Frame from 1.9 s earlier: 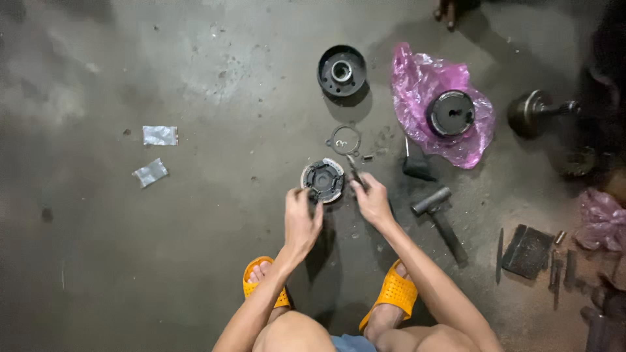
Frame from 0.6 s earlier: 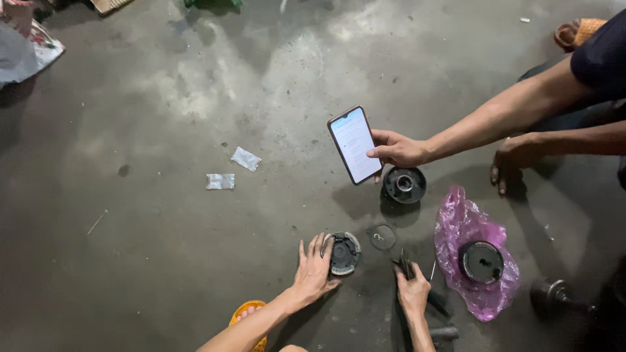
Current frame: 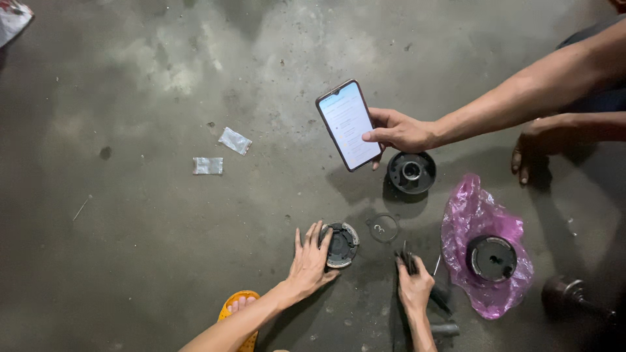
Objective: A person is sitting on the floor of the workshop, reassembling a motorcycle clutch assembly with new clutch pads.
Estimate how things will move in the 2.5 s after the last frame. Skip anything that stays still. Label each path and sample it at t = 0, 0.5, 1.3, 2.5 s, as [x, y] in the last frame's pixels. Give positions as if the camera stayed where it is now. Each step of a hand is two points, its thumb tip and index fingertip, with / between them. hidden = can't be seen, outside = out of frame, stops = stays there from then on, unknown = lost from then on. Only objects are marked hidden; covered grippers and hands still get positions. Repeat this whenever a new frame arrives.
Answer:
black-handled pliers: [408, 260] [384, 282] [414, 284] [400, 284]
left hand: [338, 277]/[331, 234] [361, 291]/[366, 281] [332, 277]/[335, 265] [337, 280]/[341, 272]
right hand: [402, 265]/[404, 263] [371, 292]/[370, 288] [398, 296]/[397, 286] [387, 296]/[385, 289]

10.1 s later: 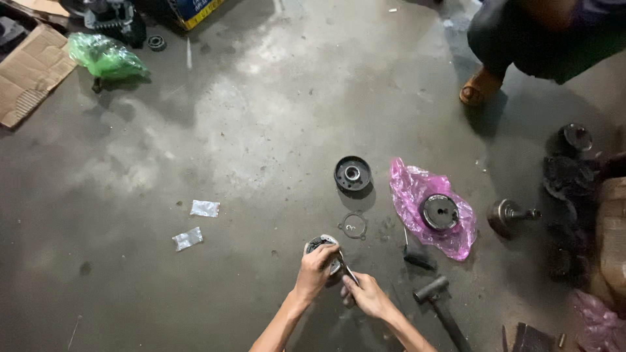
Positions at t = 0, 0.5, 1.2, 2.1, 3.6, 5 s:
left hand: [333, 260]/[339, 253] [324, 251]/[327, 247] [333, 260]/[333, 251] [331, 267]/[338, 262] [333, 276]/[339, 272] [328, 258]/[326, 249]
right hand: [344, 280]/[344, 293] [348, 285]/[350, 297] [345, 283]/[353, 301] [347, 286]/[350, 303] [342, 298]/[342, 306] [341, 285]/[347, 302]

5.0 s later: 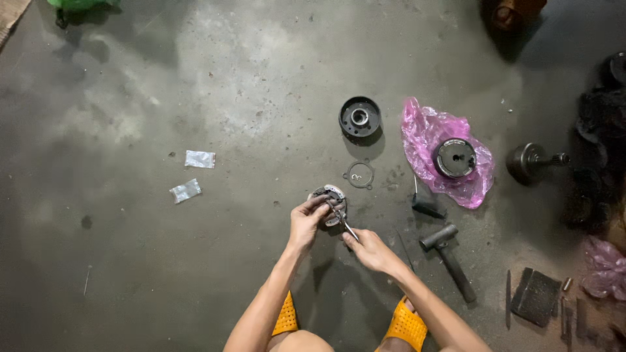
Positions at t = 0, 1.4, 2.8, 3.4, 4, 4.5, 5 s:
round clutch shoe assembly: [328, 206] [326, 204] [327, 205] [334, 212] [335, 211] [336, 230] [337, 248]
black-handled pliers: [347, 227] [353, 234] [351, 191] [381, 223] [375, 204] [387, 193] [387, 193]
thin metal pick tool: [405, 252] [405, 252] hidden hidden hidden hidden [357, 245]
left hand: [332, 210]/[331, 201] [338, 224]/[345, 221] [320, 241]/[320, 239] [335, 231]/[335, 229] [336, 230]/[332, 220] [335, 257]/[336, 217] [307, 247]/[302, 230]
right hand: [345, 238]/[351, 253] [351, 249]/[352, 256] [348, 204]/[349, 204] [379, 232]/[373, 234] [374, 215]/[377, 206] [402, 261]/[412, 254] [360, 253]/[365, 258]

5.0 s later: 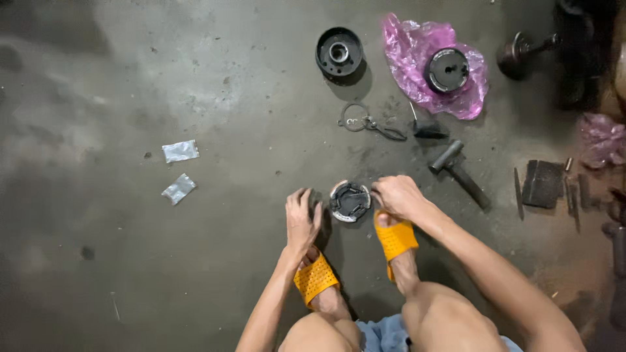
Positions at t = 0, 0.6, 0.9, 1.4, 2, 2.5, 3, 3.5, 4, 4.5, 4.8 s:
thin metal pick tool: [373, 193] [345, 201] [349, 198] [341, 203] [342, 205] [336, 184] [344, 185] [354, 187] [344, 202] stops
left hand: [321, 209]/[312, 194] [337, 215]/[327, 191] [337, 212]/[328, 194] [339, 212]/[330, 195] [338, 209]/[331, 200] [338, 204]/[331, 200] [347, 228]/[356, 196] [338, 207]/[325, 186] [339, 211]/[332, 196] stops
right hand: [374, 199]/[381, 201] [357, 213]/[362, 217] [366, 211]/[366, 214] [355, 218]/[358, 228] [354, 220]/[351, 224] [350, 200]/[355, 206] [393, 174]/[395, 177] [364, 193]/[371, 197] [355, 217]/[357, 220] [352, 219]/[353, 220] [353, 214]/[351, 218]

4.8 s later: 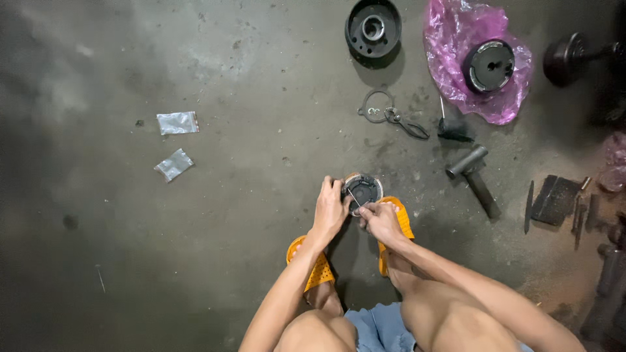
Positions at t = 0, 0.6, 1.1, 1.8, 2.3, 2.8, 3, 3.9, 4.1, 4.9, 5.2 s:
thin metal pick tool: [355, 198] [351, 182] [357, 182] [366, 182] [361, 198] [362, 196] [361, 199] [358, 201] [358, 200] hidden hidden
left hand: [350, 204]/[343, 192] [348, 197]/[342, 193] [359, 216]/[367, 186] [355, 198]/[346, 176] [354, 205]/[349, 187] [353, 206]/[348, 188] [354, 205]/[348, 187] [354, 206]/[349, 188] [354, 206]/[349, 189] [352, 198]/[347, 192] [352, 199]/[347, 193]
right hand: [362, 212]/[360, 214] [358, 191]/[362, 196] [409, 188]/[411, 190] [376, 194]/[380, 194] [368, 214]/[368, 212] [373, 210]/[370, 207] [371, 214]/[370, 211] [366, 216]/[363, 215] [364, 216]/[360, 217] [351, 198]/[360, 195] [372, 208]/[373, 209]

